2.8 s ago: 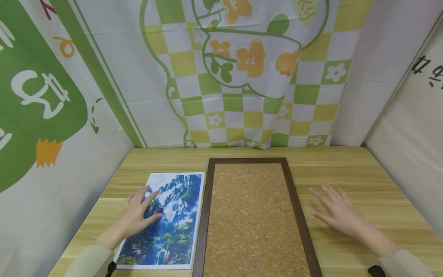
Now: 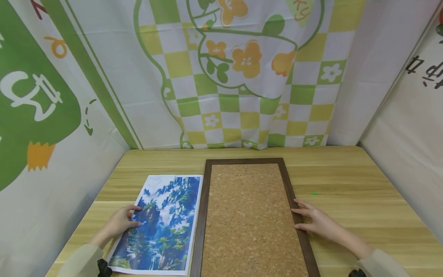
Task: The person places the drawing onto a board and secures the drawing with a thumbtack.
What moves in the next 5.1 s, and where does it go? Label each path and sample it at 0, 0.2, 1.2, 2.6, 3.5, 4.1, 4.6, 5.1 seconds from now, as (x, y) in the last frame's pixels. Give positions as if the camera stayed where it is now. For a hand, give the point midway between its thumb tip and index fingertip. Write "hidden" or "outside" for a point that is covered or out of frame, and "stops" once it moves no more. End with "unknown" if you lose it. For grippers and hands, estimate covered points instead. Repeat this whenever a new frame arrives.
blue mountain landscape drawing: (162, 221) (161, 221) (155, 209) (222, 198) (252, 212) (253, 217) stops
left hand: (138, 214) (135, 214) (125, 212) (185, 200) (213, 209) stops

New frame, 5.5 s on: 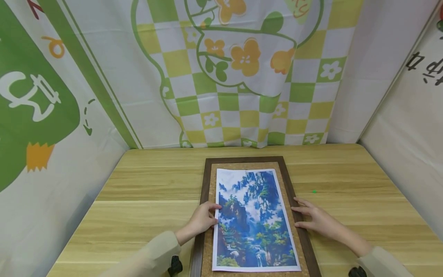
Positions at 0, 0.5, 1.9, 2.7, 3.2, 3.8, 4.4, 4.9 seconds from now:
green thumbtack: (314, 191) (314, 191) (314, 191) (314, 191) (314, 191) (312, 191) (303, 182) (284, 176)
right hand: (285, 214) (285, 214) (306, 191) (305, 190) (305, 190) (304, 191) (295, 181) (277, 174)

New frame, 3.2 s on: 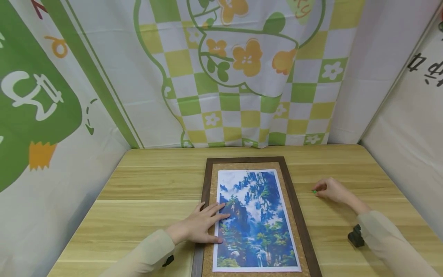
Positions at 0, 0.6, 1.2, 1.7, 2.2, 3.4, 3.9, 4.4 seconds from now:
green thumbtack: (315, 192) (313, 192) (304, 183) (285, 176) (268, 172) (248, 173) stops
right hand: (306, 191) (305, 191) (296, 181) (278, 174) (261, 171) (242, 170) stops

